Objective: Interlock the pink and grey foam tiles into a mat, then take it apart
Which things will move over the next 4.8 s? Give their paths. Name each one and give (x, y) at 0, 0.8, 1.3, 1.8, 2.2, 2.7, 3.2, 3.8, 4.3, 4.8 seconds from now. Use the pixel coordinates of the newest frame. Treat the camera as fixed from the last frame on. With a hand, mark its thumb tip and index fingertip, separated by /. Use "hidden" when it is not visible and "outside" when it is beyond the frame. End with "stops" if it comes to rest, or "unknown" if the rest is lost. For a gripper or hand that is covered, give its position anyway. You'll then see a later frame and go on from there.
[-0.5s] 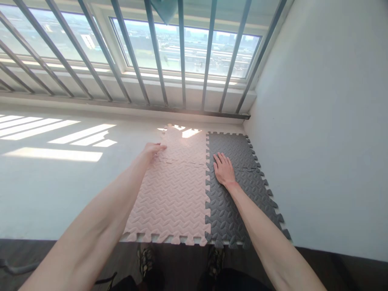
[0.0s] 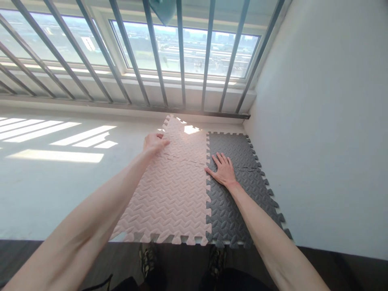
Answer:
pink foam tile: (185, 143) (184, 145) (183, 143) (184, 143) (184, 140) (184, 138) (184, 139) (184, 136) stops
left hand: (170, 142)/(164, 140) (163, 161)/(158, 151) (170, 134)/(165, 135) (178, 129)/(171, 128) (178, 127)/(171, 126) (177, 124)/(169, 124) (170, 139)/(169, 136) (168, 138)/(163, 133) (174, 179)/(174, 166) (174, 176)/(168, 165)
right hand: (206, 168)/(213, 156) (198, 166)/(206, 153) (200, 161)/(205, 151) (211, 153)/(212, 144) (211, 148)/(210, 140) (212, 142)/(211, 137) (214, 162)/(209, 156) (202, 129)/(211, 126) (198, 128)/(202, 126) (200, 128)/(203, 126)

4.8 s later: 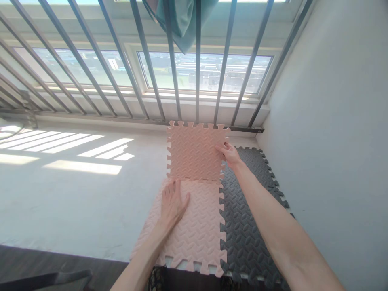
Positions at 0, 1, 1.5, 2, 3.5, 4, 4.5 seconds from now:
pink foam tile: (196, 152) (197, 151) (197, 152) hidden (153, 158) (129, 175) (95, 197)
left hand: (187, 192)/(181, 180) (201, 195)/(204, 183) (205, 199)/(213, 186) (205, 197)/(211, 184) (144, 190)/(136, 192) unknown

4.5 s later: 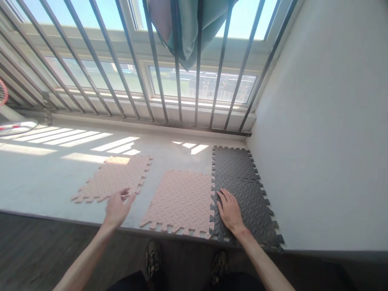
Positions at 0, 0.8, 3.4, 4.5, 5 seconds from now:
pink foam tile: (182, 200) (194, 195) (111, 179) (131, 176) (131, 176)
grey foam tile: (233, 162) (233, 162) (233, 162) (233, 161) (221, 163)
grey foam tile: (242, 209) (242, 209) (242, 209) (241, 208) (225, 213)
right hand: (220, 202)/(217, 193) (217, 203)/(216, 191) (237, 206)/(236, 199) (244, 165)/(251, 163) (233, 166)/(243, 164)

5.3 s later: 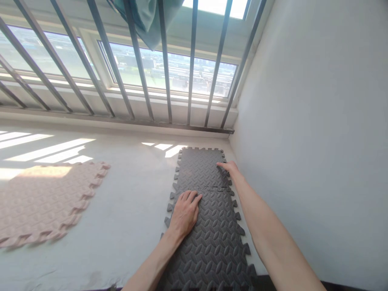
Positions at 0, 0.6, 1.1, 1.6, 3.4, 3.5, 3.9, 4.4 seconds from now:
grey foam tile: (202, 167) (205, 159) (204, 159) (208, 162) hidden outside stops
right hand: (217, 163)/(223, 163) (223, 152)/(225, 147) (224, 141)/(224, 136) (234, 148)/(234, 145) (246, 267)/(243, 249) (253, 269)/(250, 253) (251, 258)/(253, 248) (254, 282)/(251, 277)

